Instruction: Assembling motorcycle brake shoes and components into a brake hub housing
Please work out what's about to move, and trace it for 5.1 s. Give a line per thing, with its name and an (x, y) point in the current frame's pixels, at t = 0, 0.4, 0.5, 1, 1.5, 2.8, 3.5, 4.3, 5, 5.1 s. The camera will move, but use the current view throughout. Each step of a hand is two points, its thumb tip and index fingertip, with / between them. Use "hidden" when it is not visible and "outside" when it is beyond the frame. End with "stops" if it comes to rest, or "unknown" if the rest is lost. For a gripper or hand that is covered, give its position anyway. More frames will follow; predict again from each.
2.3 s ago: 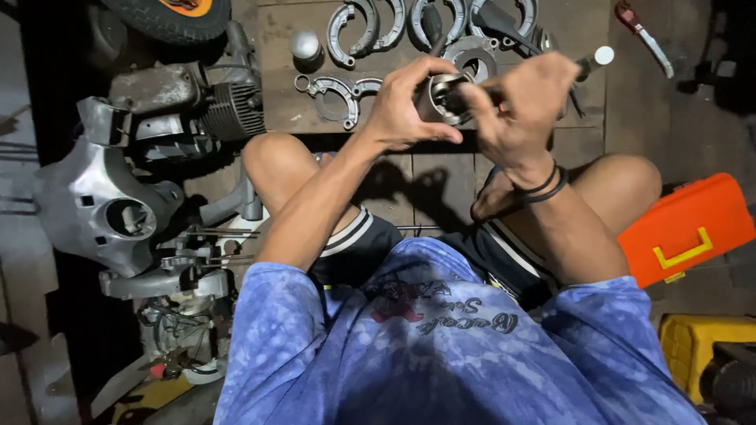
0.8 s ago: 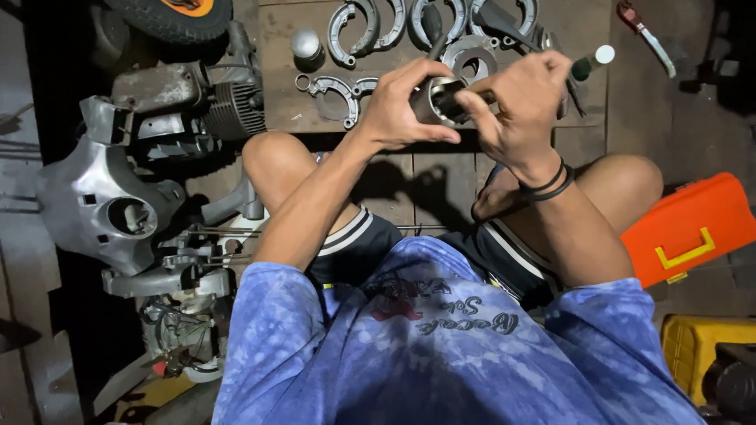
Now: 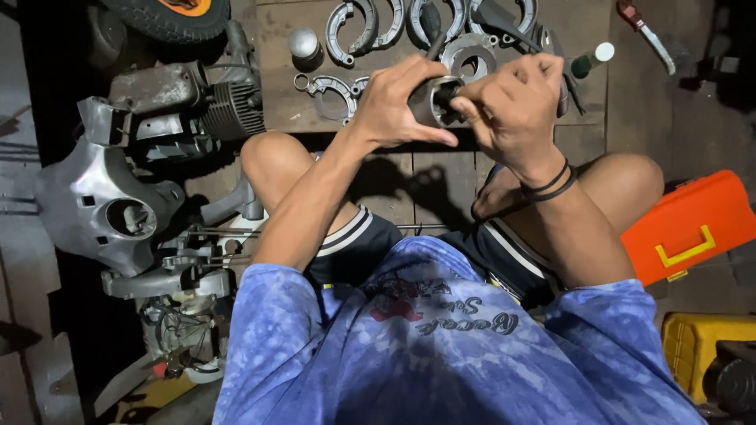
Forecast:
small dark brush: (470, 102) (472, 101) (459, 98) (463, 100) (478, 101) (498, 94) (453, 112) (461, 107) stops
left hand: (458, 144)/(446, 76) (459, 145)/(445, 79) (457, 142)/(445, 76) (460, 146)/(446, 79) (463, 144)/(451, 75) (460, 141)/(457, 77) (469, 137)/(447, 82) (459, 126)/(443, 73) (460, 122)/(441, 67) (464, 121)/(442, 73)
right hand: (453, 96)/(472, 98) (453, 96)/(475, 98) (457, 98)/(483, 101) (455, 98)/(480, 97) (466, 90)/(480, 92) (503, 91)/(506, 86) (444, 114)/(462, 107) (449, 103)/(465, 104) (446, 99)/(461, 103) (445, 102)/(454, 108)

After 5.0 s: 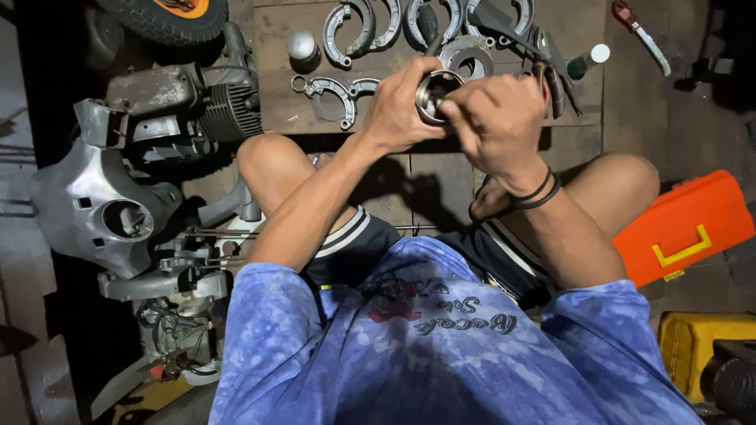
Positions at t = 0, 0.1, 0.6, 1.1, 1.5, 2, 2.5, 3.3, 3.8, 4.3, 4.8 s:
small dark brush: (460, 107) (461, 107) (457, 101) (454, 95) (461, 102) (457, 95) (452, 88) (462, 88) (451, 86) (454, 86) (457, 86)
right hand: (443, 100)/(458, 104) (442, 103)/(451, 109) (439, 107)/(452, 109) (447, 93)/(459, 96) (442, 102)/(449, 104) (444, 94)/(451, 95) (453, 83)/(459, 90) (451, 80)/(458, 88) stops

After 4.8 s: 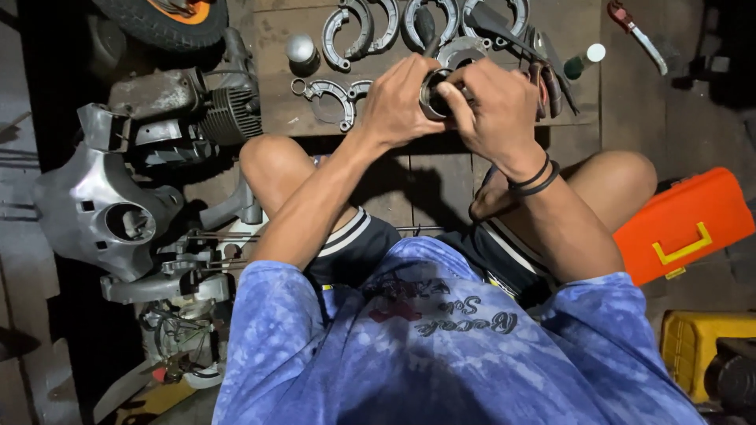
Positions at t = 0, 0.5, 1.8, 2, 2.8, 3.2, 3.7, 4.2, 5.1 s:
hollow metal piston: (437, 94) (436, 95) (437, 105) (438, 110) (433, 103) (434, 106) (435, 109) (437, 105) (437, 100)
small dark brush: (454, 86) (452, 87) (474, 103) (472, 111) (446, 107) (457, 108) (448, 108) (460, 101) (444, 93)
left hand: (459, 121)/(436, 71) (464, 121)/(436, 71) (459, 110)/(438, 74) (455, 104)/(438, 81) (452, 106)/(430, 74) (452, 106)/(432, 76) (455, 108)/(434, 80) (463, 116)/(435, 80) (462, 110)/(435, 72)
right hand: (443, 80)/(457, 88) (441, 84)/(455, 88) (469, 95)/(470, 101) (472, 107)/(470, 111) (444, 110)/(455, 112) (451, 103)/(460, 105) (445, 106)/(458, 115) (453, 96)/(465, 111) (442, 94)/(460, 99)

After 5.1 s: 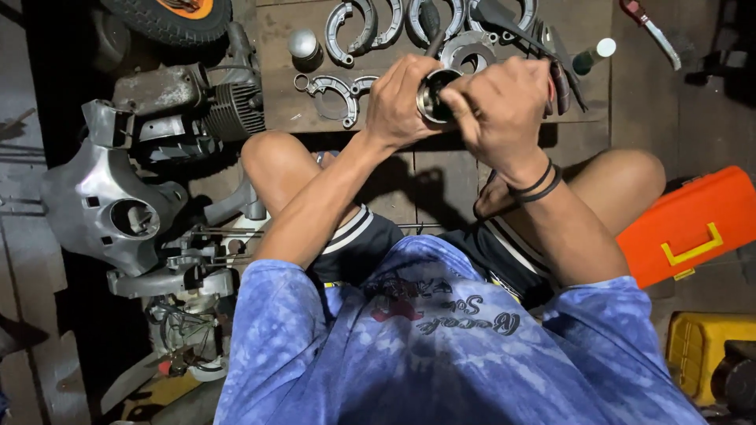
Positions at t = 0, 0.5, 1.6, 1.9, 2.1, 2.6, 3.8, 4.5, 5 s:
left hand: (465, 107)/(438, 68) (467, 119)/(439, 67) (471, 112)/(440, 68) (471, 114)/(440, 67) (473, 120)/(444, 70) (468, 126)/(441, 68) (465, 107)/(439, 66) (465, 121)/(438, 71) (462, 110)/(434, 68)

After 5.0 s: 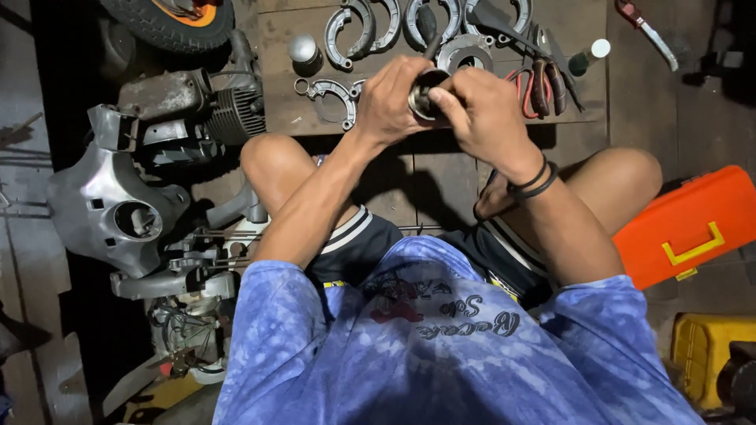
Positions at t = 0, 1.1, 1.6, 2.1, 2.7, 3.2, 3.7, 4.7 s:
hollow metal piston: (429, 97) (453, 96) (455, 97) (427, 104) (416, 104) (422, 122) (441, 123) (437, 110)
small dark brush: (435, 89) hidden hidden (480, 79) (446, 105) (442, 110) (462, 95) (461, 96)
left hand: (457, 109)/(429, 68) (476, 125)/(456, 64) (474, 130)/(459, 62) (454, 130)/(432, 71) (425, 127)/(422, 74) (443, 154)/(434, 92) (454, 154)/(447, 107) (455, 141)/(449, 102)

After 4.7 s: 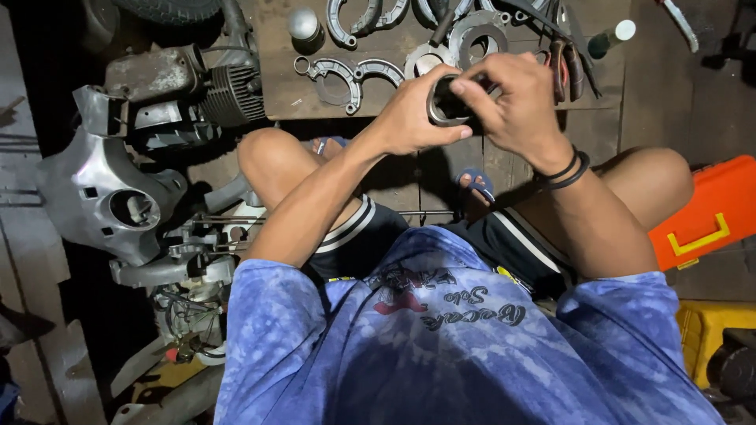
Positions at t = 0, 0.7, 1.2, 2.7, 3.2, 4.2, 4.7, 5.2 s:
hollow metal piston: (450, 100) (446, 91) (450, 95) (448, 92) (455, 97) (443, 82) stops
small dark brush: (477, 86) (508, 62) (474, 82) (462, 78) (474, 78) (553, 33) (494, 83) (496, 78)
left hand: (468, 134)/(463, 92) (465, 119)/(452, 84) (465, 126)/(456, 81) (462, 122)/(454, 73) (465, 125)/(459, 74) (462, 110)/(446, 51) (461, 107)/(448, 55) (473, 103)/(448, 47)
right hand: (459, 75)/(468, 82) (510, 56)/(508, 62) (469, 72)/(475, 76) (468, 68)/(472, 76) (473, 64)/(484, 71) (542, 31)/(555, 26) (482, 80)/(484, 80) (498, 75)/(507, 83)

